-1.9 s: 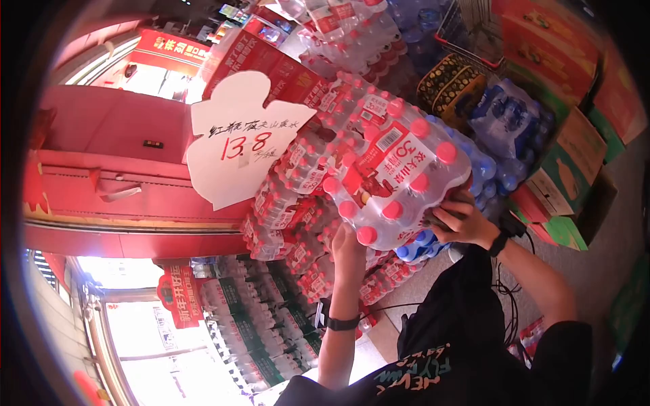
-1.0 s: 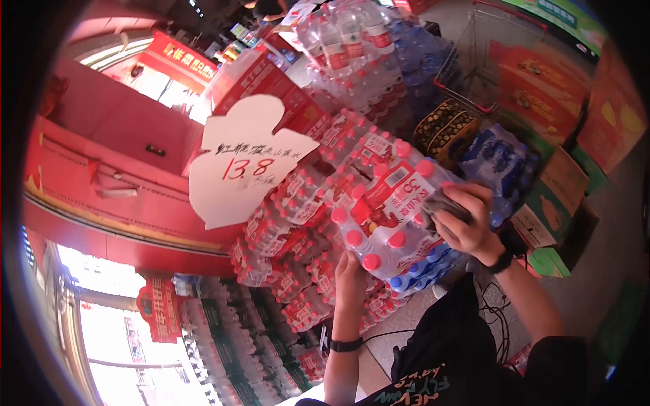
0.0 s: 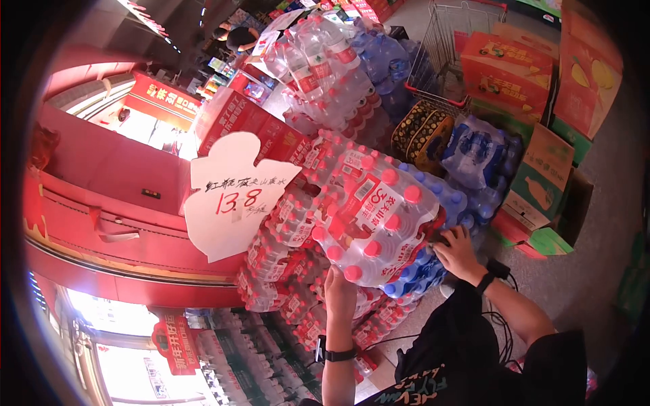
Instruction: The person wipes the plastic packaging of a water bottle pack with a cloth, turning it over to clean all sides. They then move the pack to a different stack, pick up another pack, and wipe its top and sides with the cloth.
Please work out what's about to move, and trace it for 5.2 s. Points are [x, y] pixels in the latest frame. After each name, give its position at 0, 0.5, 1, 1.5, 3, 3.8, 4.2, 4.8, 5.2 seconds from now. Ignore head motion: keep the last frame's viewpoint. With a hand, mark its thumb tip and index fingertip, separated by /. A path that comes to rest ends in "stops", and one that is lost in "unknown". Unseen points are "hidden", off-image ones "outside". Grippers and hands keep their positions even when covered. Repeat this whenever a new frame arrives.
shrink-wrapped pack of red-capped water bottles: [376, 218] [377, 221] [376, 222] [373, 221] [377, 231] [375, 226] [376, 224] [369, 234] [376, 226]
gray-brown cleaning cloth: [441, 240] [421, 253] [407, 275] [435, 186] [437, 225] [397, 268] [408, 270] [380, 176] [362, 183]
left hand: [337, 266]/[348, 256] [335, 265]/[351, 260] [337, 265]/[350, 260] [343, 266]/[340, 255] [327, 274]/[339, 265] [330, 272]/[341, 264] [329, 270]/[342, 261] [330, 269]/[340, 261] [334, 271]/[348, 264]
right hand: [438, 252]/[436, 246] [412, 270]/[406, 267] [401, 290]/[397, 289] [425, 187]/[425, 170] [431, 242]/[428, 240] [401, 287]/[396, 285] [414, 284]/[407, 285] [387, 195]/[369, 167] [365, 190]/[353, 180]

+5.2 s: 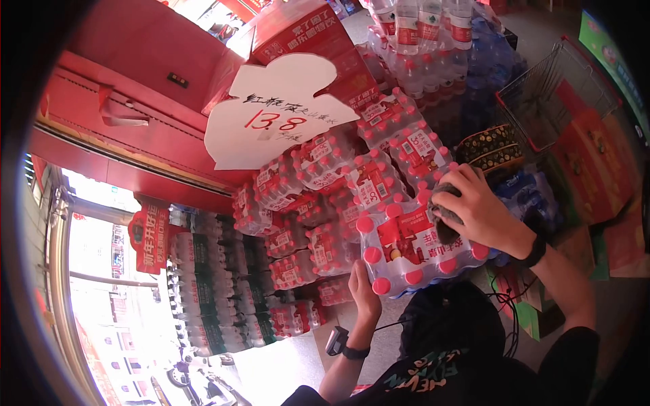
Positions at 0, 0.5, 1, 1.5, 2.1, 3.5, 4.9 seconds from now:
shrink-wrapped pack of red-capped water bottles: [418, 240] [415, 247] [427, 233] [422, 236] [414, 242] [396, 242] [403, 248]
gray-brown cleaning cloth: [445, 211] [369, 236] [390, 263] [461, 210] [399, 206] [500, 222] [482, 214]
left hand: [356, 263]/[372, 261] [358, 262]/[373, 266] [359, 260]/[372, 269] [361, 262]/[372, 270] [361, 260]/[372, 271] [366, 260]/[362, 252] [365, 251]/[359, 244]
right hand: [442, 219]/[440, 204] [370, 234]/[360, 223] [385, 286]/[379, 276] [454, 225]/[449, 207] [392, 218]/[387, 200] [492, 220]/[496, 209] [479, 215]/[481, 206]

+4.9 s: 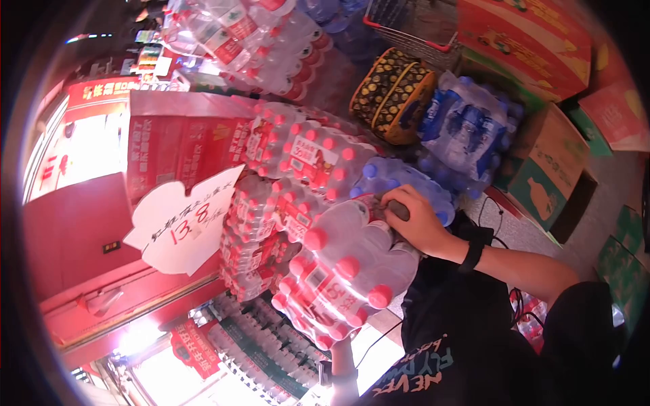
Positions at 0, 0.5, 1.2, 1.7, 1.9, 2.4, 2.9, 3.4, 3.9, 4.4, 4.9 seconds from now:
shrink-wrapped pack of red-capped water bottles: [345, 272] [333, 284] [346, 274] [345, 279] [338, 283] [329, 289] [334, 282] [338, 277] [340, 288] [343, 282] [347, 280]
gray-brown cleaning cloth: [392, 211] [356, 244] [391, 230] [313, 276] [304, 290] [284, 317] [317, 347] [319, 320] [328, 252] [336, 210] [337, 202]
left hand: [308, 304]/[303, 296] [307, 302]/[302, 294] [310, 303]/[306, 295] [314, 317]/[307, 310] [322, 313]/[301, 312] [312, 318]/[325, 318] [311, 318]/[323, 320] [305, 319]/[319, 313] [285, 326]/[282, 308] [284, 321]/[286, 308] [287, 323]/[291, 311]
right hand: [388, 215]/[386, 203] [356, 260]/[351, 245] [395, 248]/[387, 235] [326, 284]/[294, 282] [315, 295]/[290, 296] [298, 323]/[277, 324] [334, 360]/[307, 357] [346, 336]/[322, 328] [341, 271]/[338, 255] [344, 209]/[334, 195] [324, 201]/[334, 194]

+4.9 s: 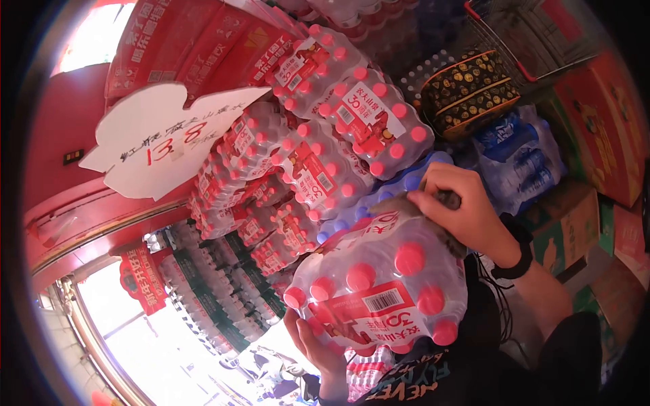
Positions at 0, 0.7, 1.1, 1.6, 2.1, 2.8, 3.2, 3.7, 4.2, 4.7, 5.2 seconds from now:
shrink-wrapped pack of red-capped water bottles: [378, 284] [363, 282] [357, 286] [340, 296] [328, 302] [340, 299] [336, 302] [326, 323] [305, 390] [329, 323] [335, 301]
gray-brown cleaning cloth: [432, 208] [430, 211] [423, 197] [391, 202] [367, 221] [329, 243] [304, 252] [276, 314] [231, 342] [269, 284] [304, 258]
left hand: [294, 321]/[295, 301] [297, 322]/[303, 302] [295, 322]/[299, 304] [293, 324]/[301, 307] [304, 324]/[301, 310] [324, 324]/[309, 315] [324, 323]/[307, 315] [324, 326]/[301, 312] [249, 361]/[235, 309] [270, 293]/[271, 270] [307, 272]/[313, 252]
right hand: [416, 200]/[429, 196] [401, 218]/[408, 212] [408, 190]/[416, 188] [386, 211]/[394, 204] [347, 232]/[362, 225] [305, 245]/[320, 240] [294, 257]/[308, 250] [261, 312]/[276, 301] [219, 373]/[215, 330] [357, 315]/[344, 294] [351, 312]/[349, 278]

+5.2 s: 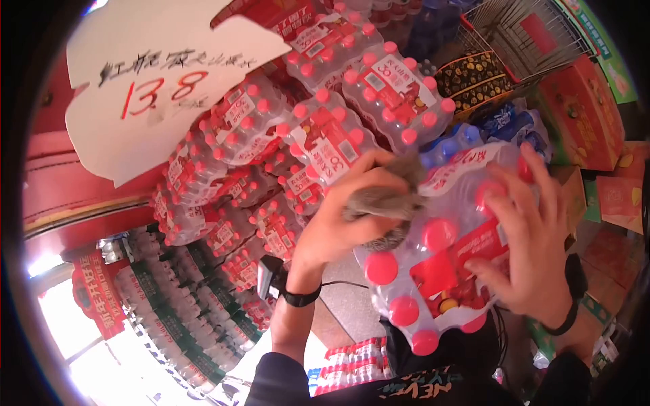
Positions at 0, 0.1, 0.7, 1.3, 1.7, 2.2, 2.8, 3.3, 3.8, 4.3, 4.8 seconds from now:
shrink-wrapped pack of red-capped water bottles: [452, 249] [462, 236] [469, 213] [470, 223] [451, 239] [439, 254] [435, 266] [462, 262] [497, 223] [475, 216] [467, 230]
gray-brown cleaning cloth: [388, 203] [384, 189] [382, 159] [413, 209] [362, 185] [340, 240] [359, 323] [353, 276] [462, 158] [486, 143] [487, 135]
left hand: [396, 221]/[400, 192] [397, 200]/[395, 182] [390, 180]/[393, 153] [421, 248]/[438, 208] [367, 198]/[364, 165] [351, 253]/[338, 229] [392, 314]/[367, 302] [357, 270]/[336, 256] [462, 180]/[474, 157] [481, 163]/[496, 138] [489, 152]/[499, 128]
right hand: [472, 260]/[492, 191] [471, 268]/[491, 194] [482, 261]/[492, 197] [482, 257]/[492, 193] [479, 256]/[491, 194] [487, 250]/[495, 189] [486, 247]/[492, 193] [481, 259]/[498, 202] [534, 270]/[549, 254] [519, 264]/[513, 243] [511, 263]/[502, 248]

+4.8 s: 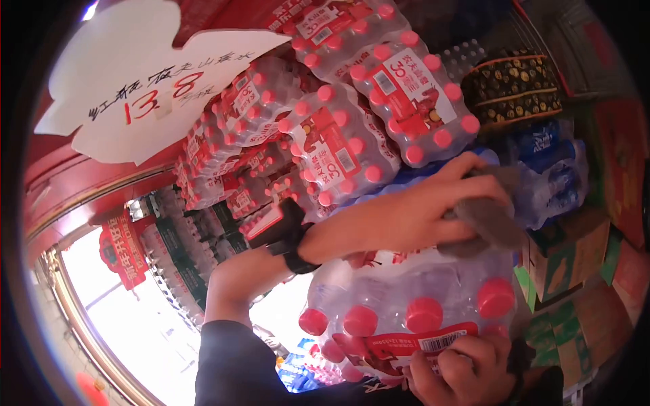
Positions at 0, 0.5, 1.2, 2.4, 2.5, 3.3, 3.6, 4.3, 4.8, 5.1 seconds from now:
shrink-wrapped pack of red-capped water bottles: [411, 310] [397, 293] [395, 299] [498, 384] [492, 368] [418, 308] [421, 314] [387, 331] [416, 333] [428, 298]
gray-brown cleaning cloth: [482, 213] [377, 235] [362, 236] [549, 335] [539, 322] [532, 301] [519, 260] [374, 400] [350, 391] outside
left hand: [474, 237]/[502, 209] [368, 257]/[393, 231] [357, 258]/[383, 229] outside/[527, 376] outside/[416, 385] [335, 337]/[318, 298] [317, 336]/[304, 294] [320, 330]/[334, 318] [317, 328]/[328, 318] [321, 299]/[335, 293]
right hand: [425, 367]/[416, 357] [408, 368]/[404, 352] [406, 360]/[408, 348] [544, 329]/[569, 312] [531, 321]/[551, 306] [519, 312]/[537, 302] [518, 253]/[523, 238] [353, 382]/[340, 391] [352, 390]/[328, 395] outside

